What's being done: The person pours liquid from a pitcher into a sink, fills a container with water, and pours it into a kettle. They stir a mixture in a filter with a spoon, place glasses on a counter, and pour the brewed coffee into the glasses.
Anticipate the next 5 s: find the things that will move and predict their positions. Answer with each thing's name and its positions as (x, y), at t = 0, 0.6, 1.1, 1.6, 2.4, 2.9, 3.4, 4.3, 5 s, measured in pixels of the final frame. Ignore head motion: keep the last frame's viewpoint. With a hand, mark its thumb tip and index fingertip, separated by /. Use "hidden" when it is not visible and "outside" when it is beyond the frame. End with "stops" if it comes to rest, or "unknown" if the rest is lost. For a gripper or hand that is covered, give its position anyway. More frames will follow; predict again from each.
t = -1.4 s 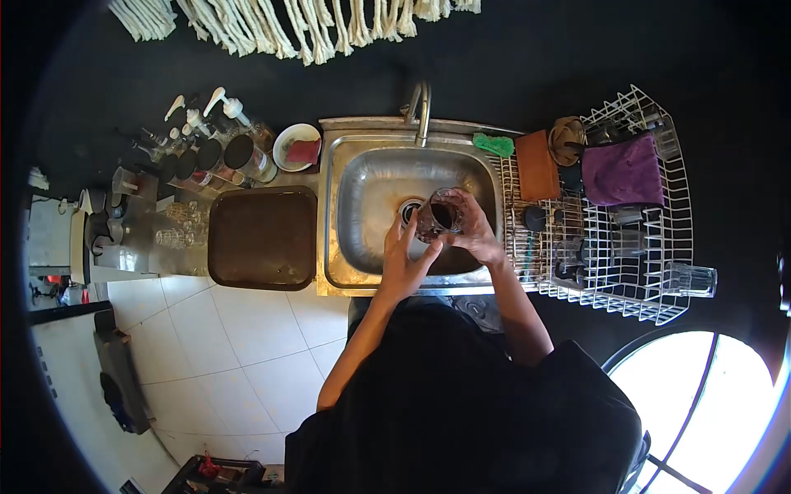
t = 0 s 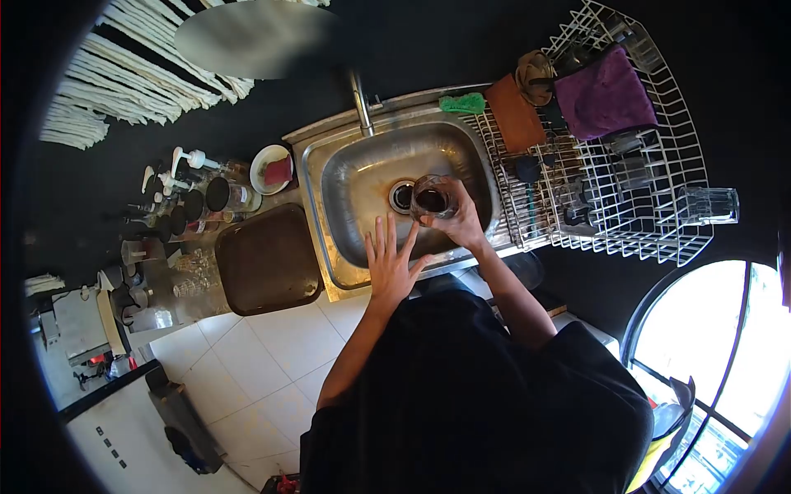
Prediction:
patterned glass cup: (433, 200) (411, 224) (391, 253) (394, 436) outside outside outside outside outside
left hand: (429, 255)/(414, 221) (356, 270)/(352, 279) (356, 287)/(357, 265) (375, 394)/(381, 386) outside outside outside outside outside
right hand: (423, 221)/(440, 180) (404, 240)/(420, 204) (375, 269)/(414, 239) (375, 432)/(414, 445) outside outside outside outside outside

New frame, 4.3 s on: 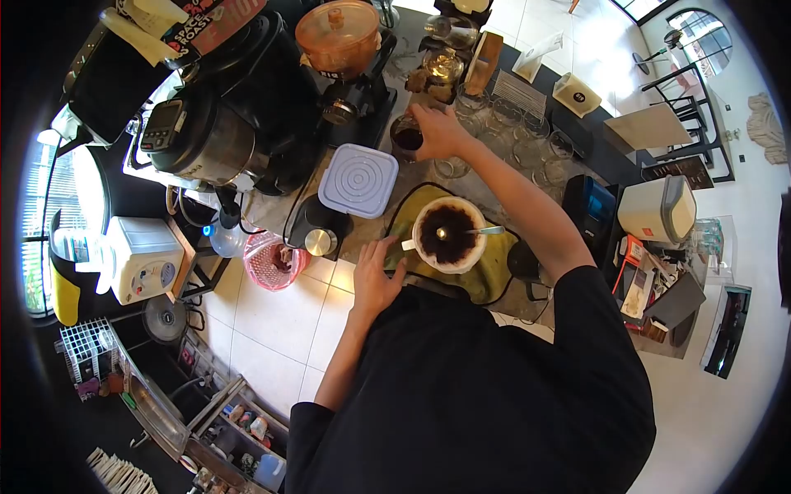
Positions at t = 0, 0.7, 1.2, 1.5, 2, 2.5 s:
white coffee dripper with filter: (449, 235) (449, 235) (449, 235) (446, 239) (432, 130) (404, 120)
left hand: (403, 261)/(394, 238) (422, 263)/(409, 219) (425, 263)/(419, 226) (425, 262)/(419, 225) (430, 262)/(415, 222) (445, 263)/(435, 216)
right hand: (414, 157)/(411, 114) (415, 159)/(411, 112) (452, 280)/(422, 212) (455, 265)/(422, 204) (444, 154)/(419, 81) (408, 139)/(390, 77)

